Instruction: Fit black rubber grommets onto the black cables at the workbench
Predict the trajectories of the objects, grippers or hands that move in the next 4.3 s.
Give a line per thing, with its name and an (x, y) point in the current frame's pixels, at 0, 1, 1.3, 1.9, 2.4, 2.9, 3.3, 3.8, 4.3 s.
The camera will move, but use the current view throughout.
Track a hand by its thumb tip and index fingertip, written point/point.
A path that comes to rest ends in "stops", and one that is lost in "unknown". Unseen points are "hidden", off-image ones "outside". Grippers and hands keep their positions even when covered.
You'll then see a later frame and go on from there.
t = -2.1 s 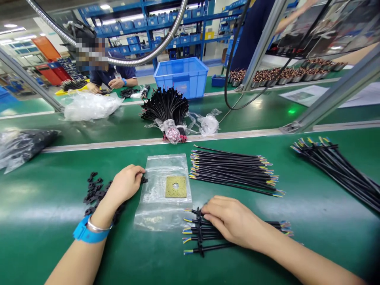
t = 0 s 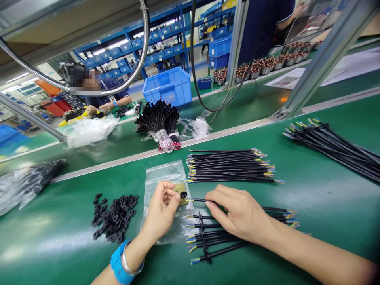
black cable with colored wire ends: (239, 206) (244, 206) (243, 207) (230, 213) (238, 222) (236, 226) (234, 222) (233, 217) (231, 207)
black rubber grommet: (183, 195) (185, 200) (186, 201) (191, 208) (201, 223) (199, 228) (199, 221) (200, 215) (197, 210)
left hand: (178, 193)/(174, 189) (180, 199)/(176, 200) (182, 200)/(175, 202) (192, 216)/(188, 201) (203, 232)/(204, 219) (209, 239)/(207, 220) (208, 227)/(206, 212) (195, 218)/(197, 210) (142, 191)/(141, 185)
right hand: (211, 200)/(208, 203) (213, 204)/(213, 210) (215, 206)/(215, 213) (211, 216)/(208, 216) (212, 221)/(208, 226) (211, 224)/(212, 238) (210, 218)/(210, 229) (208, 214)/(206, 220) (209, 209)/(206, 212)

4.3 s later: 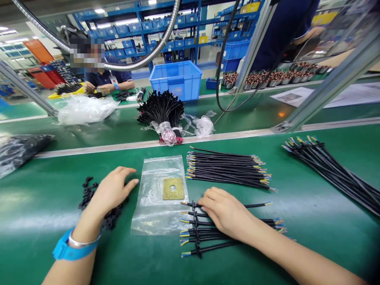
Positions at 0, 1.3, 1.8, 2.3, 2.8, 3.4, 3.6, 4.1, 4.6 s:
black cable with colored wire ends: hidden (236, 192) (239, 198) (236, 202) (236, 203) (233, 208) (236, 213) (242, 221) (234, 218)
black rubber grommet: hidden (173, 188) (177, 190) (181, 192) (182, 192) (187, 200) (192, 205) (199, 217) (197, 216)
left hand: (138, 180)/(137, 174) (174, 189)/(172, 189) (180, 193)/(181, 195) (180, 188)/(175, 195) (183, 190)/(175, 196) (192, 209)/(184, 194) (196, 215)/(192, 203) (201, 227)/(203, 214) (199, 222)/(203, 207)
right hand: (205, 206)/(201, 208) (214, 188)/(213, 193) (215, 193)/(210, 192) (210, 197)/(204, 198) (213, 200)/(205, 202) (211, 206)/(205, 208) (209, 212)/(203, 213) (209, 221)/(207, 226) (208, 215)/(207, 227)

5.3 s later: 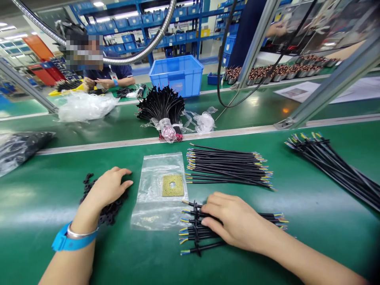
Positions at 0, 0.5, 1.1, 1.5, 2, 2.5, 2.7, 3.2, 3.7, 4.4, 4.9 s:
black cable with colored wire ends: hidden (234, 187) (238, 182) (237, 191) (238, 201) (237, 201) (238, 202) (232, 209) (234, 217) (231, 209) hidden
black rubber grommet: hidden hidden (162, 180) (180, 183) (180, 184) (183, 189) (184, 192) (192, 204) (198, 214) (195, 206) hidden
left hand: (131, 179)/(131, 174) (127, 184)/(127, 186) (165, 184)/(164, 176) (177, 188)/(180, 187) (179, 183)/(176, 189) (184, 189)/(176, 192) (188, 197)/(178, 192) (197, 213)/(191, 200) (202, 221)/(204, 210) (125, 181)/(127, 179) (153, 175)/(150, 176)
right hand: (205, 214)/(207, 215) (214, 187)/(213, 191) (221, 179)/(211, 173) (215, 189)/(206, 187) (210, 195)/(203, 196) (211, 196)/(204, 196) (213, 199)/(207, 200) (209, 210)/(207, 215) (207, 211)/(205, 222) (208, 204)/(203, 208) (213, 184)/(213, 187)

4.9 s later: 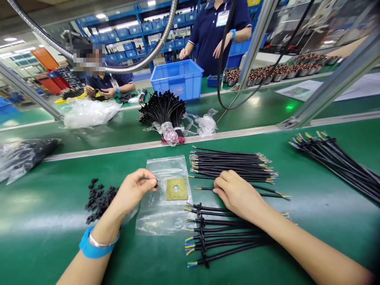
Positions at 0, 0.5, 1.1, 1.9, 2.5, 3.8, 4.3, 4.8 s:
black cable with colored wire ends: (242, 192) (240, 187) (240, 198) (241, 205) (245, 215) (235, 208) hidden hidden
black rubber grommet: (156, 184) (180, 186) (184, 191) (191, 199) (202, 213) (199, 210) hidden hidden
black cable with colored wire ends: hidden hidden (240, 181) (240, 181) (240, 181) (240, 181) (240, 188) (242, 192)
left hand: (157, 179)/(154, 180) (179, 188)/(179, 186) (183, 190)/(182, 194) (193, 204)/(184, 196) (207, 224)/(205, 213) (152, 184)/(152, 176) (121, 185)/(121, 190) (179, 193)/(177, 184)
right hand: (217, 187)/(218, 190) (225, 188)/(223, 190) (217, 196)/(211, 195) (215, 206)/(208, 207) (213, 218)/(210, 225) (207, 212)/(206, 214) (216, 185)/(214, 184) (218, 189)/(215, 192)

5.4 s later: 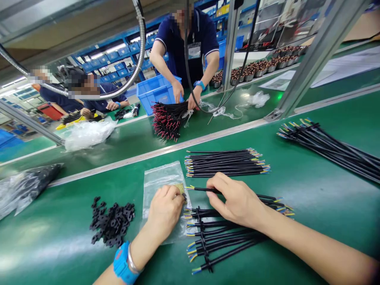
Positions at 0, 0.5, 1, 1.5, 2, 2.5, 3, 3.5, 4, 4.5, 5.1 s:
black cable with colored wire ends: (235, 194) (232, 204) (228, 201) (231, 211) (226, 213) (230, 214) hidden hidden hidden hidden hidden
black rubber grommet: (178, 199) (183, 201) (185, 203) (195, 214) (197, 218) (196, 217) hidden hidden hidden hidden hidden
black cable with colored wire ends: (235, 196) (232, 206) (232, 206) (223, 216) (222, 214) (223, 206) (234, 201) (239, 196) (241, 197) (234, 202) (235, 202)
black rubber grommet: hidden hidden hidden hidden hidden hidden hidden (170, 197) (182, 198) stops
left hand: (182, 200)/(184, 201) (181, 197)/(177, 205) (187, 209)/(181, 202) (199, 224)/(194, 213) (203, 226)/(201, 213) (131, 202)/(131, 191) (126, 200)/(128, 200) (171, 194)/(169, 195) (181, 200)/(184, 201) (182, 196)/(178, 204) (184, 205)/(181, 198)
right hand: (212, 192)/(209, 192) (207, 205)/(202, 205) (210, 203)/(204, 204) (210, 219)/(203, 221) (208, 216)/(206, 227) (208, 217)/(207, 221) (207, 222)/(206, 202) (216, 196)/(210, 196) (212, 196)/(210, 199) (208, 202)/(203, 204) (209, 203)/(203, 203)

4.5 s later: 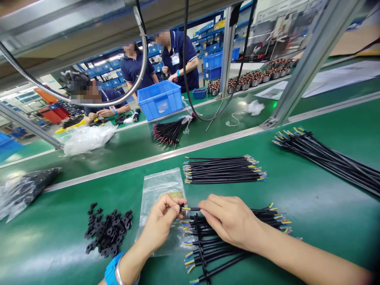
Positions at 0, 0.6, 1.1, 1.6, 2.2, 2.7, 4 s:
black cable with colored wire ends: (232, 210) (232, 210) (230, 213) (231, 214) (229, 217) (228, 216) (237, 229)
black rubber grommet: (180, 208) (181, 207) (180, 209) (182, 211) (189, 218) (189, 221) (197, 237)
left hand: (180, 203)/(176, 211) (182, 212)/(179, 205) (185, 215)/(179, 207) (185, 220)/(179, 210) (194, 228)/(188, 218) (193, 240)/(188, 220) (204, 247)/(203, 237)
right hand: (206, 210)/(201, 211) (207, 210)/(201, 210) (206, 214)/(201, 213) (208, 217)/(203, 217) (208, 222)/(201, 220) (209, 221)/(204, 218) (207, 236)/(209, 249)

